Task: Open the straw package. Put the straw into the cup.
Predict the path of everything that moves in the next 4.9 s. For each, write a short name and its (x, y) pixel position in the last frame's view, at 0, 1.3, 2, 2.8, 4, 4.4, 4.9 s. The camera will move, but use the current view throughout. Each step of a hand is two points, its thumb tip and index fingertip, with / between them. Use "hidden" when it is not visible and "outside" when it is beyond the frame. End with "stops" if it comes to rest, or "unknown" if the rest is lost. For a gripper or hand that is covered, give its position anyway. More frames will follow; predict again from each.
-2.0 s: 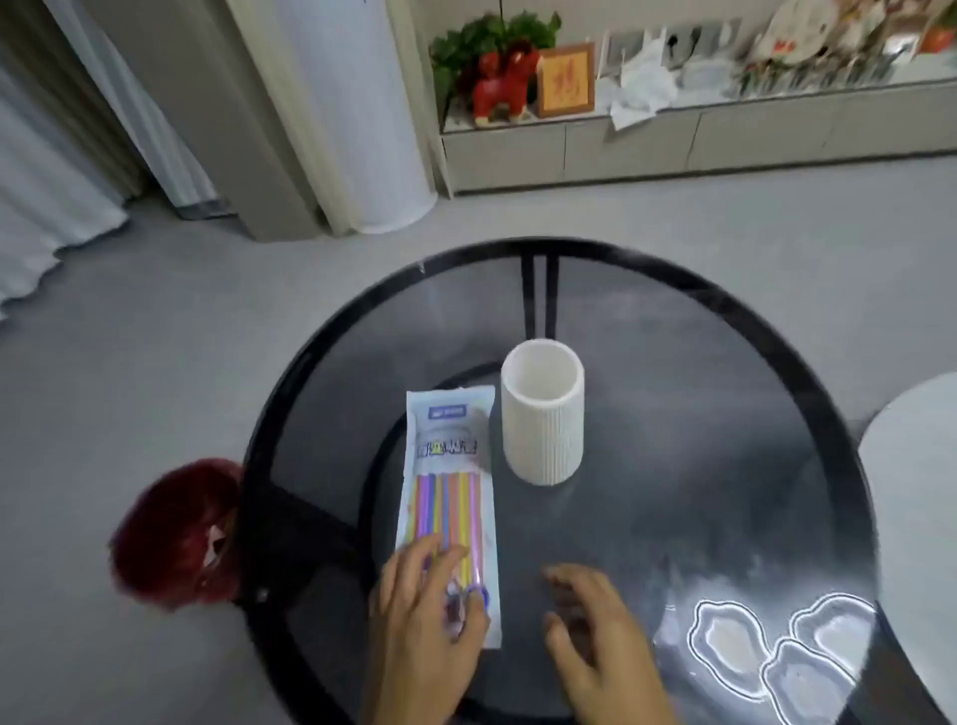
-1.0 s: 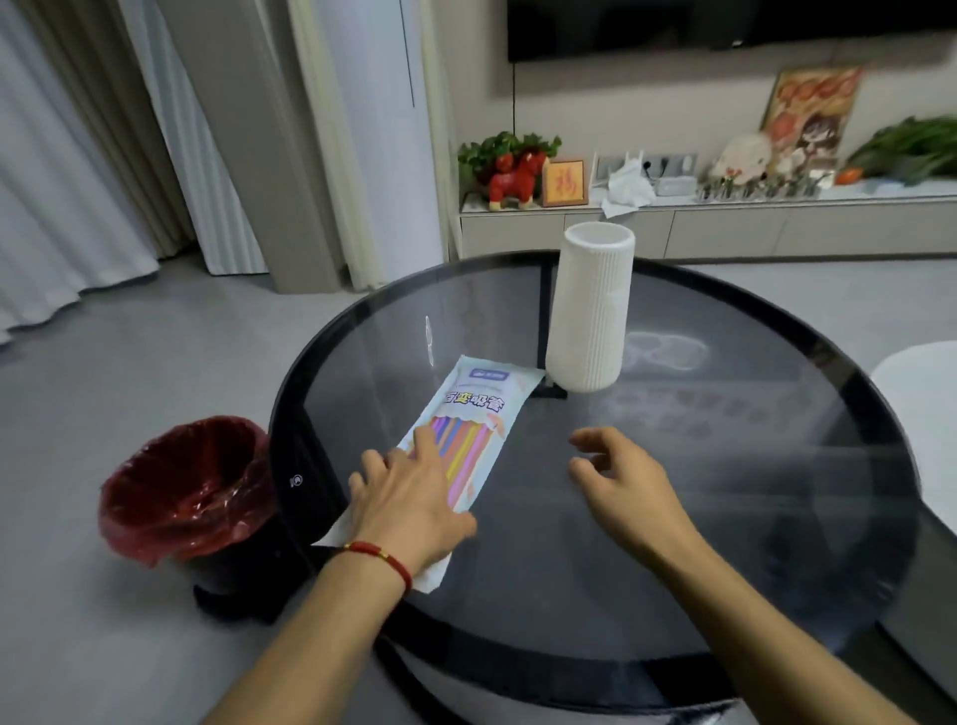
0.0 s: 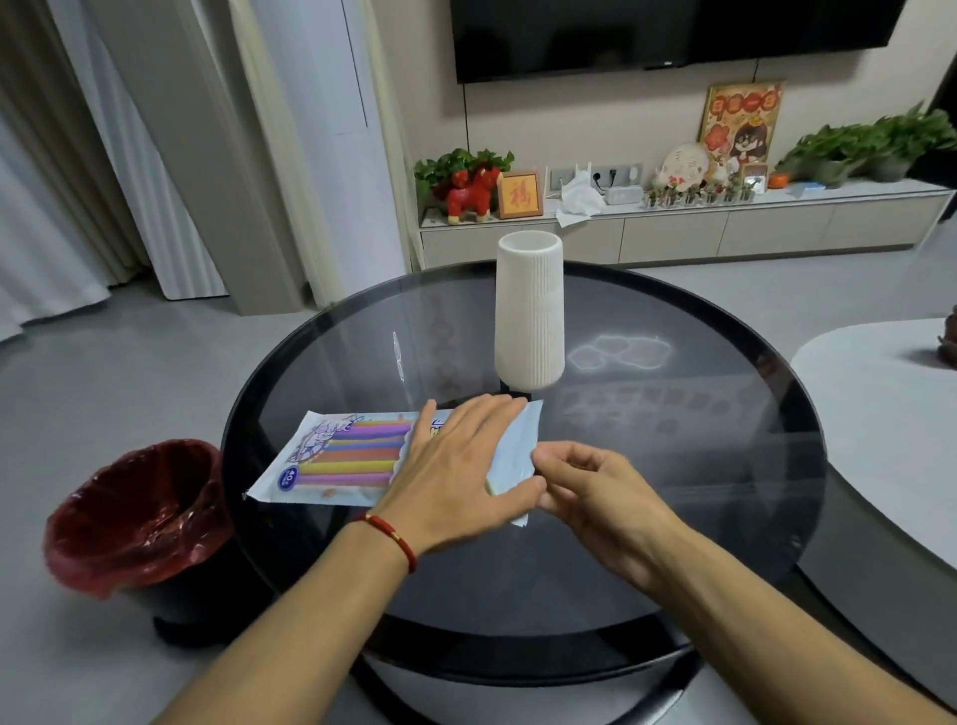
light blue straw package: (395, 457) (383, 465) (388, 467) (373, 465) (332, 492) (330, 501) (329, 502)
bunch of colorful straws: hidden hidden hidden (522, 457) (582, 430) (682, 385) (641, 341)
left hand: (542, 476)/(523, 393) (503, 473)/(493, 487) (526, 508)/(493, 470) (476, 504)/(474, 423) (497, 462)/(484, 450) (508, 482)/(495, 456) (508, 482)/(495, 458)
right hand: (529, 453)/(518, 459) (514, 480)/(515, 502) (528, 458)/(533, 451) (531, 456)/(521, 447) (607, 387)/(595, 401) (644, 383)/(629, 398) (614, 365)/(627, 388)

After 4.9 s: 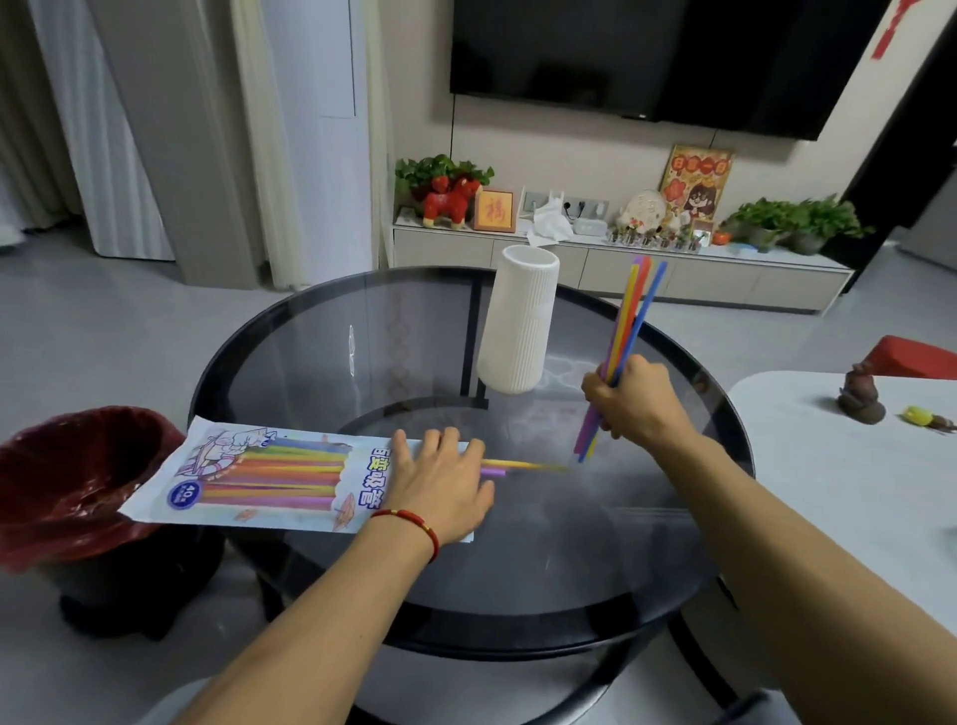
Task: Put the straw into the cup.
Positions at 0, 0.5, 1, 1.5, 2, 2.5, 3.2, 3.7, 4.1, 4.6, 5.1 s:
light blue straw package: (307, 481) (316, 475) (321, 475) (321, 468) (337, 466) (334, 461) (325, 469) (300, 466) (302, 472) stops
bunch of colorful straws: (619, 359) (677, 240) (576, 207) (543, 242) stops
bunch of colorful straws: hidden hidden hidden hidden hidden (492, 466) (483, 480) (504, 471) (558, 440) (654, 385) (569, 364)
left hand: (489, 475)/(476, 452) (498, 456)/(487, 435) (494, 456)/(487, 435) (498, 519)/(466, 415) (494, 528)/(469, 399) (484, 514)/(467, 401) (490, 495)/(487, 420) (480, 471)/(464, 462) (485, 460)/(468, 459) (491, 474)/(473, 426) (492, 472)/(476, 427)
right hand: (594, 377)/(602, 399) (614, 246)/(604, 255) (531, 223)/(545, 246) (570, 345)/(565, 343) (482, 481)/(485, 449) (501, 468)/(490, 458) (483, 487)/(507, 469) (574, 491)/(579, 507) (544, 453)/(523, 444) (635, 380)/(625, 397) (548, 385)/(565, 406)

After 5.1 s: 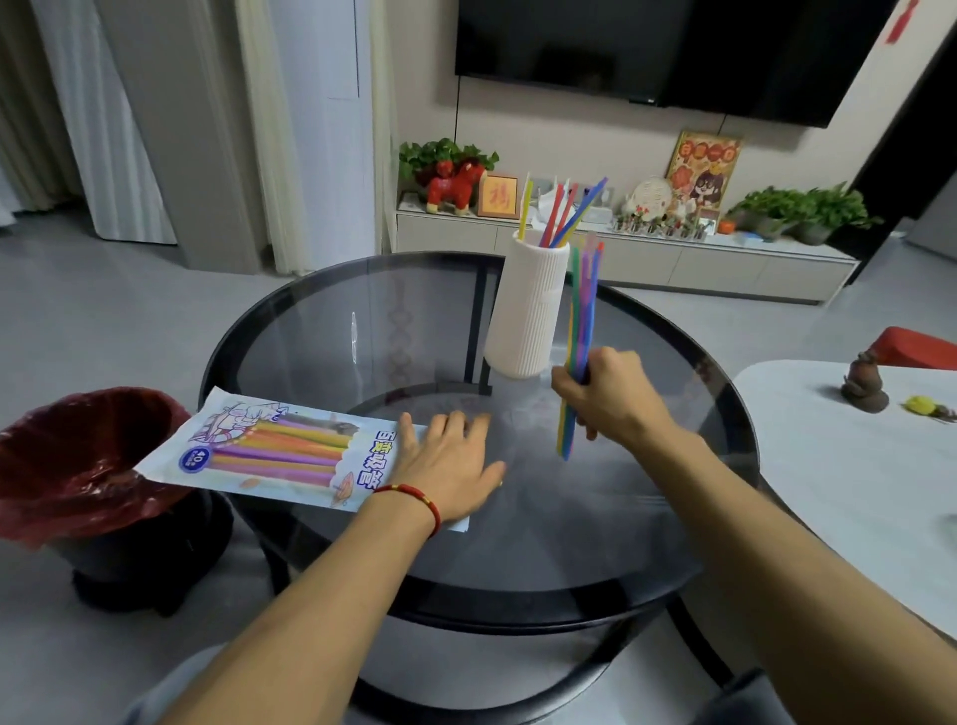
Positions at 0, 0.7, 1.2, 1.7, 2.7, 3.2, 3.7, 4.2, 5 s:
light blue straw package: (307, 456) (317, 453) (316, 455) (318, 454) (355, 444) (349, 448) (325, 459) (304, 469) (305, 472)
bunch of colorful straws: (579, 348) (703, 172) (584, 142) (540, 219) hidden hidden hidden hidden hidden
bunch of colorful straws: hidden hidden hidden hidden (511, 450) (511, 446) (504, 441) (530, 433) (611, 418)
left hand: (500, 455)/(484, 410) (497, 418)/(478, 402) (493, 418)/(477, 401) (499, 425)/(476, 399) (463, 492)/(483, 376) (458, 492)/(477, 378) (449, 508)/(480, 417) (488, 458)/(469, 443) (498, 459)/(478, 450)
right hand: (557, 369)/(573, 390) (609, 194)/(602, 212) (536, 196)/(557, 213) (556, 177)/(554, 156) (477, 465)/(474, 434) (513, 458)/(509, 444) (561, 435)/(554, 430) (616, 408)/(604, 405) (603, 405)/(600, 418)

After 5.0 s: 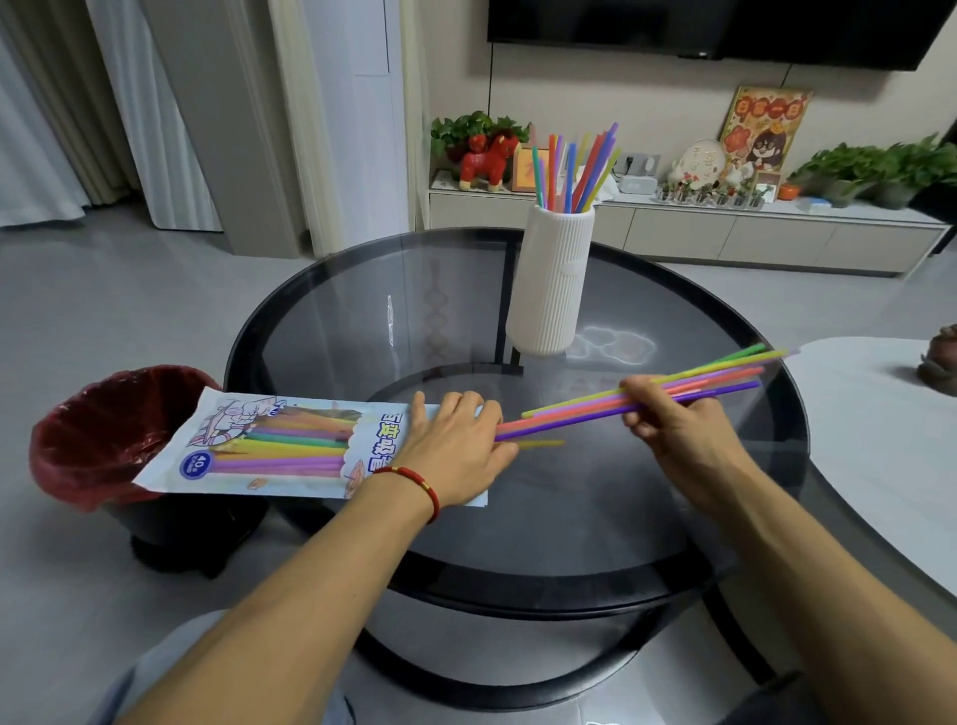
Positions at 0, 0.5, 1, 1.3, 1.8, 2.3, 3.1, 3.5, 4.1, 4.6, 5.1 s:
light blue straw package: (318, 447) (313, 447) (315, 446) (318, 445) (329, 439) (330, 436) (333, 433) (334, 435) (366, 428) (375, 433) (371, 436)
bunch of colorful straws: (636, 398) (654, 302) (654, 300) (646, 313) (720, 182) (615, 77) (565, 174) hidden hidden hidden hidden
left hand: (513, 439)/(494, 430) (512, 446)/(495, 442) (512, 445)/(497, 436) (516, 443)/(501, 435) (518, 416)/(507, 410) (519, 406)/(509, 395) (517, 426)/(502, 391) (486, 497)/(485, 382) (510, 486)/(505, 375) (520, 487)/(512, 376) (518, 489)/(512, 376)
right hand: (627, 384)/(624, 397) (630, 319)/(637, 325) (604, 339)/(608, 362) (593, 365)/(597, 378) (616, 225)/(616, 238) (554, 176)/(579, 178) (559, 160)/(562, 112) (544, 425)/(538, 406) (520, 429)/(514, 416) (505, 453)/(499, 444) (522, 460)/(513, 451)

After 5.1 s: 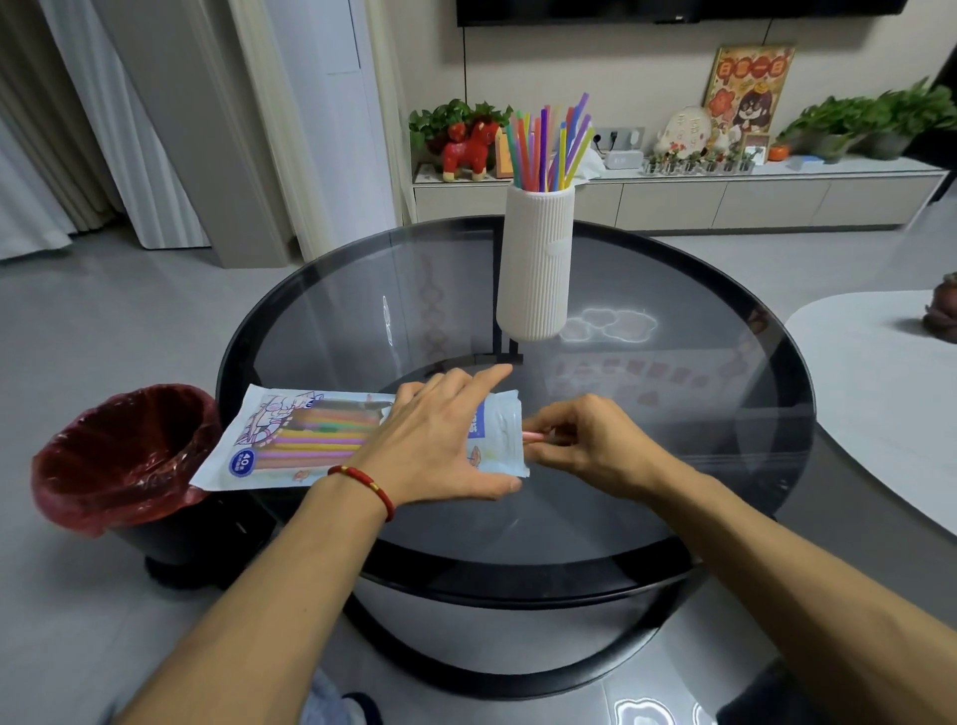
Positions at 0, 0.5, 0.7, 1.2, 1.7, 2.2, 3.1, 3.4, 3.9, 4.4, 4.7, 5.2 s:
light blue straw package: (363, 438) (371, 441) (359, 442) (360, 439) (335, 447) (318, 447) (327, 450) (317, 453) (315, 453) (318, 451) stops
bunch of colorful straws: (534, 437) (533, 437) (533, 438) (532, 439) (523, 450) (533, 421) (627, 389) (730, 246) (605, 282) (616, 303) (685, 141) (593, 42)
left hand: (517, 478)/(503, 364) (527, 479)/(509, 362) (517, 473)/(498, 361) (518, 480)/(507, 368) (531, 470)/(516, 410) (504, 430)/(489, 422) (523, 435)/(505, 420) (526, 446)/(501, 399) (523, 445)/(503, 412) (522, 439)/(508, 402) (525, 416)/(507, 380) (521, 409)/(505, 375)
right hand: (521, 448)/(512, 440) (508, 442)/(529, 458) (540, 430)/(531, 436) (541, 434)/(539, 444) (533, 472)/(547, 436) (632, 407)/(600, 411) (564, 383)/(555, 405) (659, 275)/(649, 301) (559, 334)/(575, 344) (559, 352)/(565, 373) (577, 216)/(573, 235) (547, 154)/(561, 159)

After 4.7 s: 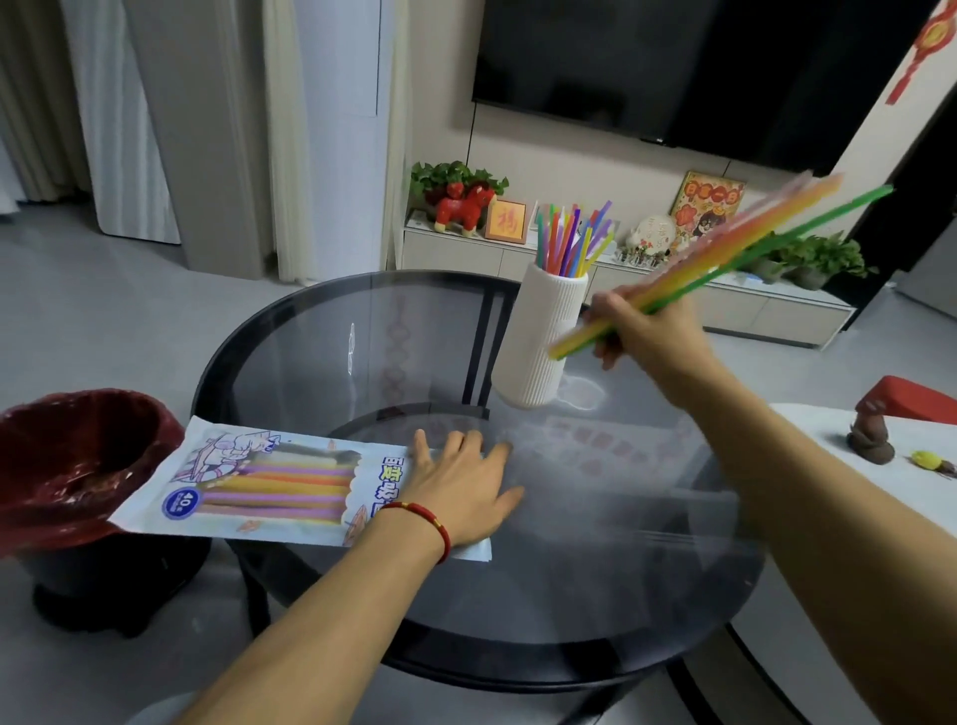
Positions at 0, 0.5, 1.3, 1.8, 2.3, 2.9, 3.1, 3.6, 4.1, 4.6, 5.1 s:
light blue straw package: (307, 487) (306, 489) (306, 487) (309, 487) (342, 488) (365, 487) (367, 488) (363, 502) (350, 489) (345, 466) (313, 470)
bunch of colorful straws: (703, 266) (628, 165) (570, 247) hidden hidden hidden hidden hidden hidden hidden hidden
bunch of colorful straws: hidden hidden hidden hidden hidden hidden hidden hidden (524, 501) (518, 484) (564, 464)
left hand: (518, 482)/(500, 443) (516, 476)/(498, 438) (513, 478)/(498, 442) (490, 536)/(482, 423) (483, 557)/(482, 430) (487, 549)/(501, 424) (491, 544)/(500, 418) (503, 546)/(494, 407) (481, 546)/(491, 412) (482, 524)/(506, 439) (499, 479)/(489, 469)
right hand: (596, 306)/(589, 321) (570, 244)/(580, 250) (573, 184)/(605, 130) (577, 305)/(573, 265) (521, 505)/(515, 479) (498, 522)/(486, 504) (481, 526)/(484, 516) (499, 503)/(496, 508) (535, 509)/(532, 490) (573, 485)/(565, 490) (650, 435)/(614, 443)

